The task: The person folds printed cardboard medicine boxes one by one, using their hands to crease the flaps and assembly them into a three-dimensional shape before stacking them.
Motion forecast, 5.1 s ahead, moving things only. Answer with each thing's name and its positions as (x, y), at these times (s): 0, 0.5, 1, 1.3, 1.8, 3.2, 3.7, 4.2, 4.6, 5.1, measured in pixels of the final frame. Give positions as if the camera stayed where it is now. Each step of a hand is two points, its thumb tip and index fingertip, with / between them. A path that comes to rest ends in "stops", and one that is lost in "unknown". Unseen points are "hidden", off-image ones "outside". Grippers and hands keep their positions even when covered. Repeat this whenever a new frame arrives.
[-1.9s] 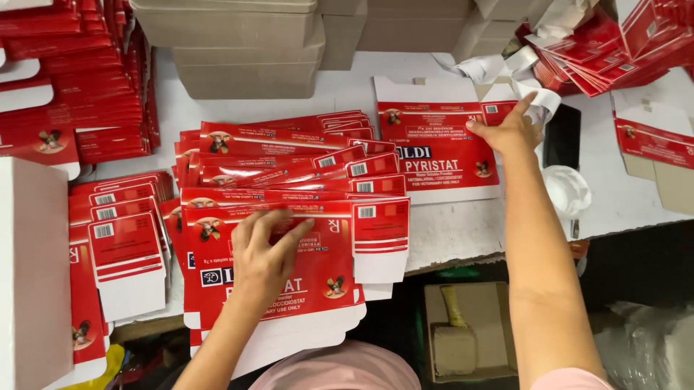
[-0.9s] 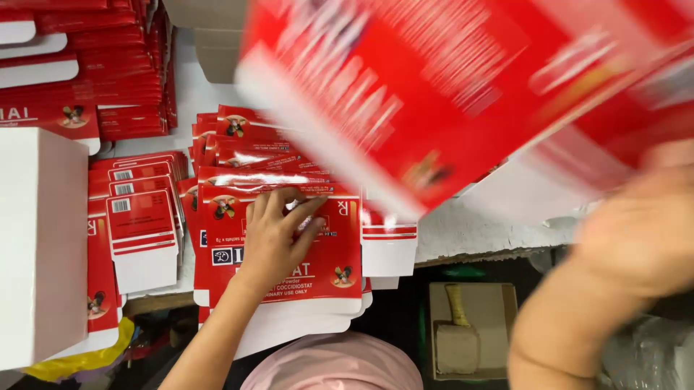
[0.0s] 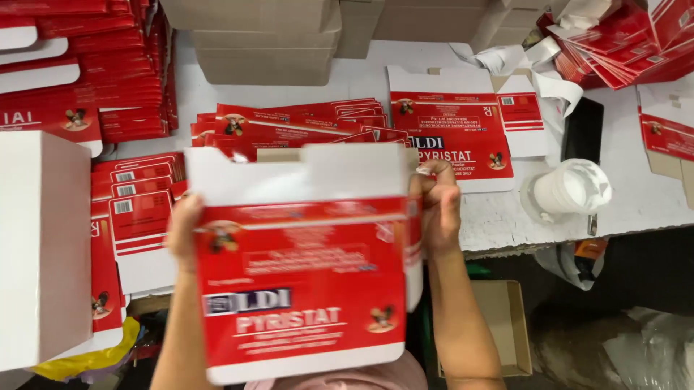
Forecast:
red Pyristat medicine carton: (304, 265) (313, 239) (308, 238) (310, 238) (309, 239) (307, 241) (297, 242) (323, 259) (310, 235) (329, 248)
left hand: (208, 211)/(208, 215) (293, 233)/(219, 177) (288, 235)/(234, 182) (289, 235)/(236, 182) (291, 233)/(228, 185) (288, 227)/(223, 188) (209, 231)/(207, 192) (264, 212)/(264, 209) (312, 212)/(249, 165) (308, 226)/(229, 172)
right hand: (434, 190)/(430, 165) (439, 190)/(492, 142) (542, 205)/(571, 193) (543, 212)/(570, 199) (579, 218)/(586, 196) (268, 206)/(250, 186) (409, 175)/(466, 119) (407, 194)/(424, 153) (351, 186)/(355, 164) (458, 175)/(480, 139)

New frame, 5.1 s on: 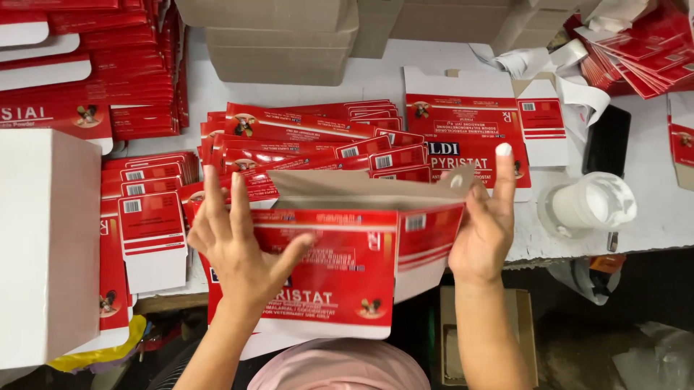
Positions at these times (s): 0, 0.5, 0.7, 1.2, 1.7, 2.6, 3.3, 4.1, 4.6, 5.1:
red Pyristat medicine carton: (336, 260) (306, 248) (306, 247) (315, 244) (307, 239) (307, 239) hidden hidden hidden hidden
red Pyristat medicine carton: (473, 132) (473, 132) (473, 132) (473, 136) (435, 176) (341, 274) (327, 247) (321, 237) (321, 246) (304, 255)
left hand: (315, 235)/(235, 178) (314, 235)/(245, 168) (322, 227)/(276, 177) (337, 223)/(337, 192) (340, 229)/(326, 187) (239, 213)/(250, 223) (298, 233)/(237, 185) (306, 234)/(243, 187) (296, 235)/(234, 193) (235, 252)/(212, 219)
right hand: (476, 189)/(502, 149) (399, 184)/(425, 148) (474, 126)/(533, 90) (520, 133)/(602, 73) unknown

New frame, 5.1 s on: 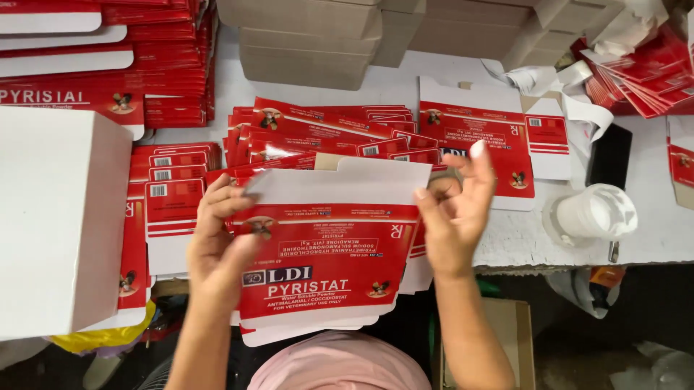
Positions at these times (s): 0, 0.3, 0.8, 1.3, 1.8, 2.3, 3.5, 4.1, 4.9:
red Pyristat medicine carton: (327, 244) (385, 261) (339, 254) (338, 256) (344, 278) (334, 246) (300, 277) (300, 277) hidden
red Pyristat medicine carton: (483, 139) (483, 139) (483, 139) (483, 139) (483, 139) (483, 139) (437, 129) (379, 263) (340, 240)
left hand: (268, 234)/(248, 203) (310, 215)/(316, 179) (279, 209)/(269, 185) (330, 232)/(277, 173) (327, 232)/(284, 195) (343, 222)/(284, 155) (333, 238)/(327, 209) (297, 199)/(299, 184) (320, 241)/(267, 181)
right hand: (421, 192)/(474, 147) (488, 195)/(540, 140) (374, 174)/(376, 135) (405, 237)/(415, 212) (453, 214)/(461, 177) (501, 134)/(563, 111) (535, 171)/(633, 92) (481, 207)/(499, 165) (519, 214)/(570, 180)

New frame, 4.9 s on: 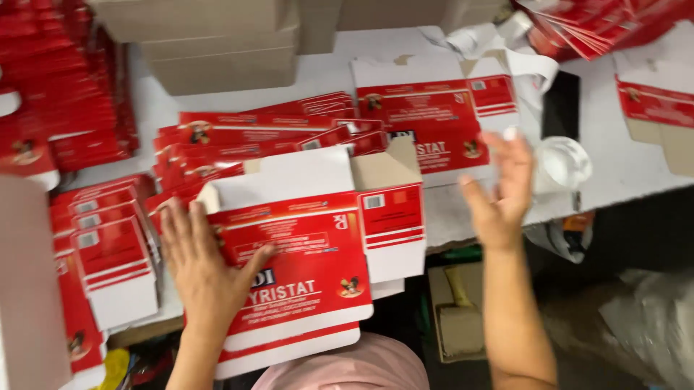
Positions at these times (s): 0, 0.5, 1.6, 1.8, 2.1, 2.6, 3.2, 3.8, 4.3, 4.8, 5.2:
red Pyristat medicine carton: (301, 244) (303, 248) (291, 242) (281, 249) (266, 256) (224, 272) (252, 299) (231, 270) (215, 284) (245, 275) (244, 260)
left hand: (274, 253)/(197, 206) (269, 250)/(212, 204) (272, 246)/(207, 207) (271, 244)/(202, 208) (265, 243)/(196, 212) (264, 247)/(193, 227) (241, 240)/(239, 217) (274, 240)/(214, 204) (269, 254)/(173, 214) (262, 237)/(204, 201) (292, 249)/(295, 216)
right hand: (464, 180)/(505, 136) (531, 184)/(553, 167) (387, 180)/(397, 155) (351, 191)/(358, 157) (241, 231)/(218, 201) (334, 195)/(342, 149) (403, 193)/(445, 133) (313, 195)/(304, 171) (414, 176)/(447, 138) (363, 179)/(379, 144) (434, 91)/(489, 47)

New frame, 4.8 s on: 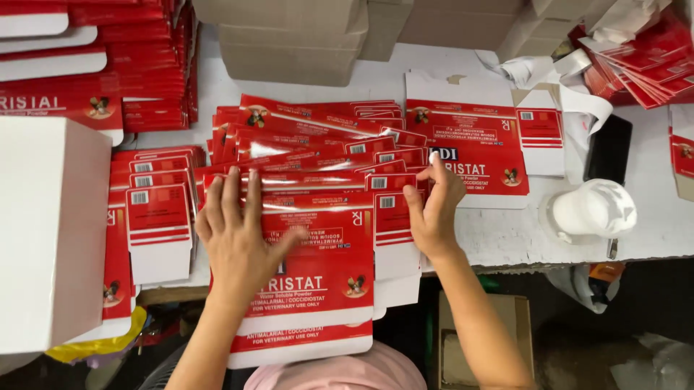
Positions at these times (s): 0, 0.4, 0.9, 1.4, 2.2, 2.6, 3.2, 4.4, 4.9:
red Pyristat medicine carton: (309, 258) (305, 243) (217, 271) (71, 268) (71, 268) (71, 268) hidden hidden hidden
red Pyristat medicine carton: (475, 141) (475, 141) (470, 149) (444, 91) (309, 287) (359, 295) (295, 272) (297, 249) (303, 239)
left hand: (300, 225)/(253, 179) (324, 242)/(335, 210) (337, 235)/(331, 200) (322, 237)/(316, 197) (229, 230)/(250, 203) (276, 219)/(279, 217) (216, 228)/(220, 200) (265, 226)/(198, 183) (410, 175)/(390, 111)
right hand: (407, 187)/(430, 156) (489, 114)/(555, 80) (532, 119)/(610, 79) (557, 192)/(647, 133) (463, 186)/(467, 144) (468, 186)/(439, 151) (414, 206)/(436, 161) (382, 201)/(460, 160) (385, 203)/(467, 168)

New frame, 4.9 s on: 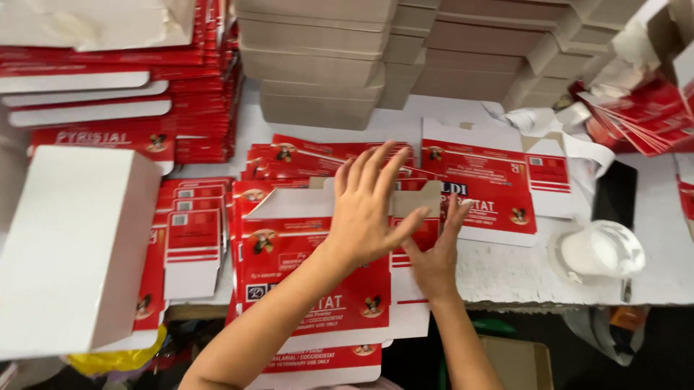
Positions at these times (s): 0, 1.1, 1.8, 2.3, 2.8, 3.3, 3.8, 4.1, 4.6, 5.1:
left hand: (419, 208)/(400, 154) (391, 209)/(381, 179) (337, 185)/(279, 155) (331, 183)/(273, 155) (331, 185)/(275, 157) (325, 181)/(265, 155) (322, 177)/(262, 154) (337, 188)/(279, 158) stops
right hand: (398, 235)/(472, 204) (412, 234)/(473, 207) (409, 234)/(473, 207) stops

